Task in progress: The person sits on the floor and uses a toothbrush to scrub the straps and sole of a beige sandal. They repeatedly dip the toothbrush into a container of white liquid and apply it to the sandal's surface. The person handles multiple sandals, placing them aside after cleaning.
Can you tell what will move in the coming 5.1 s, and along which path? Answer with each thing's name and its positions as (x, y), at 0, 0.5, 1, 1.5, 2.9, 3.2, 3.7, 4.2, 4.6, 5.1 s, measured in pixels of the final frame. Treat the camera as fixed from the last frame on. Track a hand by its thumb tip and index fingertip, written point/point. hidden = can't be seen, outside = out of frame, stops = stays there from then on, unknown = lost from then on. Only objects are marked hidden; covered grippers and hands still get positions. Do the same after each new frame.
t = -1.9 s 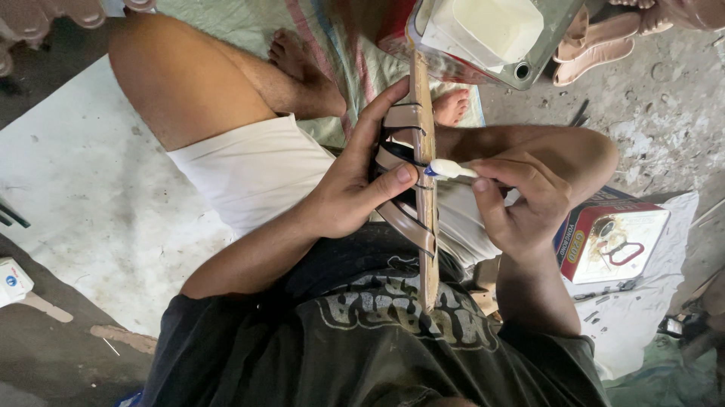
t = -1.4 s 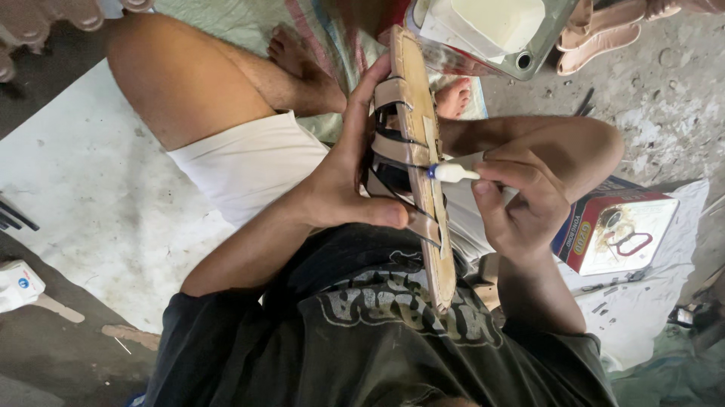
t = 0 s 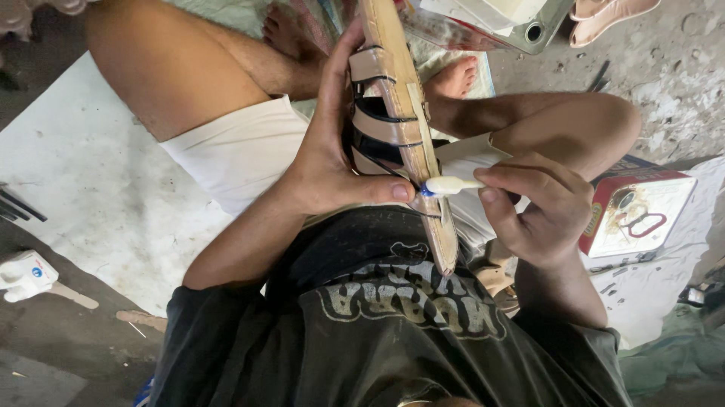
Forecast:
white and blue toothbrush: (462, 184) (462, 187) (464, 118) (463, 234) (494, 111) (444, 136) (439, 174) (450, 162) (454, 173) (491, 90)
beige strappy sandal: (406, 130) (375, 110) (417, 179) (403, 106) (389, 77) (409, 85) (396, 81) (415, 103) (421, 111) (429, 157)
left hand: (409, 190)/(347, 37) (401, 172)/(296, 13) (380, 224)/(391, 67) (369, 81)/(368, 39) (393, 117)/(362, 110) (405, 133)/(390, 134) (401, 119)/(390, 105) (410, 138)/(407, 124) (417, 144)/(411, 101) (417, 183)/(434, 113)
right hand: (485, 183)/(491, 173) (488, 187)/(494, 179) (478, 143)/(483, 133) (444, 179)/(473, 167) (507, 123)/(505, 105) (456, 148)/(457, 138) (451, 175)/(457, 169) (467, 166)/(472, 158) (469, 171)/(473, 166) (505, 113)/(507, 100)

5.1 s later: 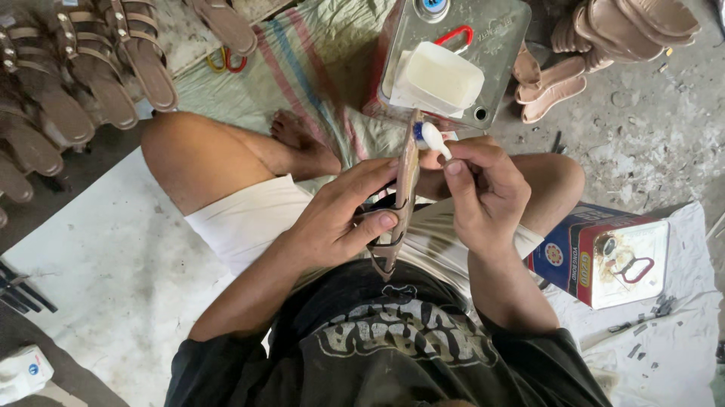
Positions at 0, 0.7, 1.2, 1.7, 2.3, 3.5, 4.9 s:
white and blue toothbrush: (441, 147) (432, 173) (425, 195) (419, 201) (467, 89) (418, 219) (430, 232)
beige strappy sandal: (400, 198) (383, 203) (378, 203) (370, 188) (369, 186) (367, 171) (379, 181)
left hand: (394, 220)/(399, 164) (384, 201)/(385, 134) (375, 186)/(376, 122) (368, 179)/(362, 112) (337, 154)/(358, 141) (378, 205)/(339, 130) (384, 199)/(354, 130)
right hand: (455, 162)/(454, 152) (445, 173)/(449, 168) (441, 187)/(444, 183) (432, 197)/(435, 193) (486, 108)/(480, 97) (430, 217)/(431, 210) (444, 224)/(443, 217)

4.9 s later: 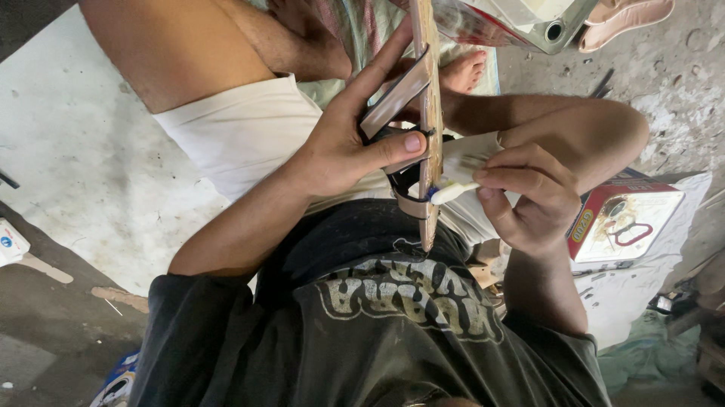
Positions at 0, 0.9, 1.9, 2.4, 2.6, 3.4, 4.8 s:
white and blue toothbrush: (463, 189) (515, 75) outside (694, 25) (676, 50) (654, 63) (557, 17)
beige strappy sandal: (421, 119) (420, 102) (508, 44) hidden hidden hidden hidden
beige strappy sandal: hidden hidden outside outside outside outside (376, 112)
left hand: (423, 145)/(400, 36) (379, 130)/(412, 48) (419, 94)/outside unknown
right hand: (481, 181)/(485, 175) (466, 115)/(465, 77) (536, 29)/(541, 4) outside/(707, 2) (711, 28)/(690, 40) (709, 39)/(670, 48) (565, 42)/(575, 30)

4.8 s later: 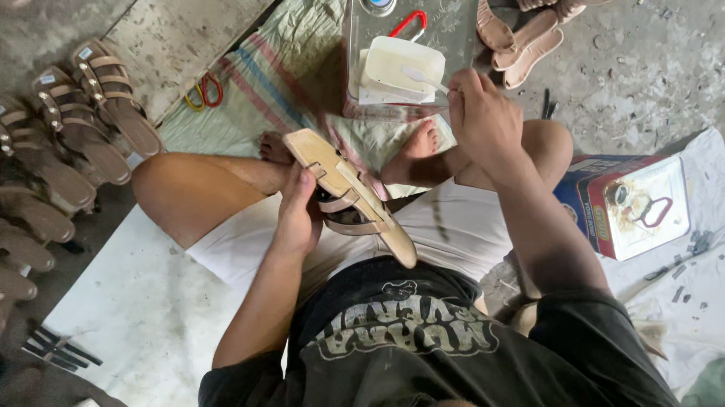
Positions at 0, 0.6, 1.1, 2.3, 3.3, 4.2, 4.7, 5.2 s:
white and blue toothbrush: (436, 85) (463, 112) (394, 174) (409, 189) (413, 154) (413, 190) (411, 201) (423, 203)
beige strappy sandal: (349, 194) (334, 168) (368, 167) (386, 186) (393, 197) (391, 206) stops
left hand: (306, 174)/(326, 153) (347, 202)/(302, 157) (386, 218)/(356, 182) (389, 233)/(361, 189) (375, 221)/(366, 141) (326, 193)/(341, 118) (324, 192)/(335, 123) (319, 194)/(336, 122)
right hand: (451, 96)/(454, 86) (476, 107)/(471, 104) (409, 186)/(404, 176) (414, 194)/(416, 184) (425, 163)/(431, 153) (426, 184)/(432, 180) (422, 188)/(431, 185) (435, 182)/(436, 178)

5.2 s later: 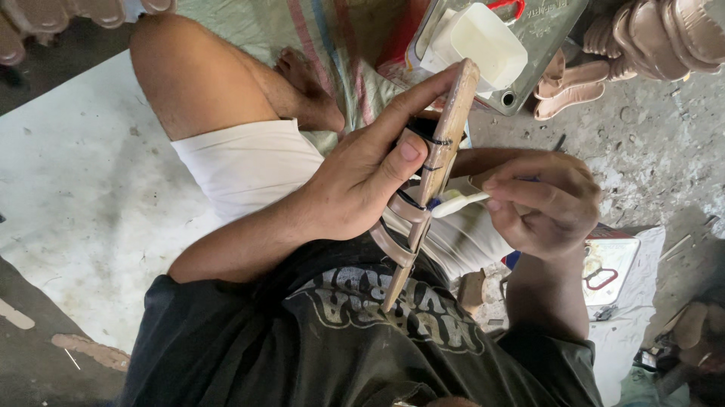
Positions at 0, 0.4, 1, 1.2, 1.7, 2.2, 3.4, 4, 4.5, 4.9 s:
white and blue toothbrush: (467, 200) (426, 189) (504, 74) (521, 109) (441, 167) (455, 177) (449, 193) (451, 134) (505, 65) (518, 110)
beige strappy sandal: (426, 187) (386, 150) (376, 158) (378, 154) (412, 171) (410, 166) (399, 132) (404, 163) (380, 141) (369, 117)
left hand: (409, 152)/(440, 79) (346, 73)/(388, 60) (348, 121)/(373, 115) (358, 130)/(353, 75) (405, 166)/(390, 87) (407, 161)/(387, 79) (406, 204)/(365, 55) (382, 217)/(388, 91) (352, 132)/(372, 110) (369, 158)/(326, 55)
right hand: (489, 185)/(494, 182) (461, 183)/(463, 174) (519, 70)/(517, 64) (528, 111)/(528, 106) (454, 173)/(462, 164) (470, 181)/(476, 175) (465, 193)/(475, 187) (466, 154)/(471, 148) (521, 82)/(520, 78) (535, 118)/(532, 112)

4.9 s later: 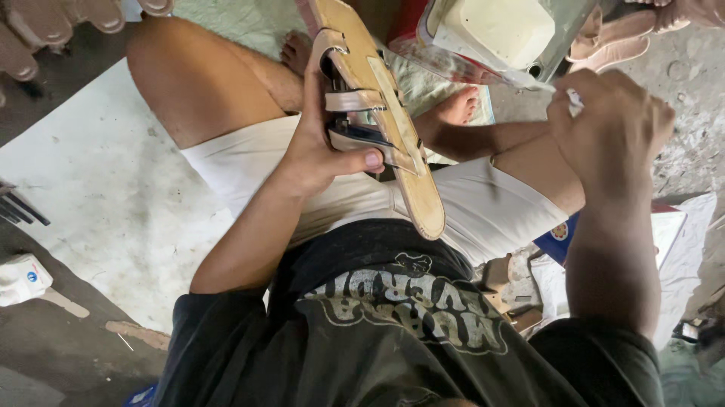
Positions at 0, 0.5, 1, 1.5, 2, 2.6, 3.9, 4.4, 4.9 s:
white and blue toothbrush: (544, 87) (458, 169) (473, 191) (470, 204) (524, 213) (522, 27) (449, 197) (497, 124) (495, 124)
beige strappy sandal: (376, 113) (403, 128) (405, 129) (399, 129) (438, 130) (395, 111) (417, 102) (435, 144) (445, 168)
left hand: (379, 158)/(327, 48) (412, 183)/(347, 48) (419, 181)/(342, 47) (414, 174)/(348, 27) (392, 118)/(373, 64) (411, 149)/(380, 69) (416, 155)/(411, 137) (425, 193)/(427, 114) (430, 199)/(455, 114)
right hand: (564, 96)/(561, 89) (473, 178)/(480, 168) (494, 195)/(501, 187) (490, 204)/(499, 199) (488, 175)/(513, 174) (536, 44)/(536, 33) (461, 198)/(467, 193) (504, 147)/(507, 137) (508, 140)/(514, 131)

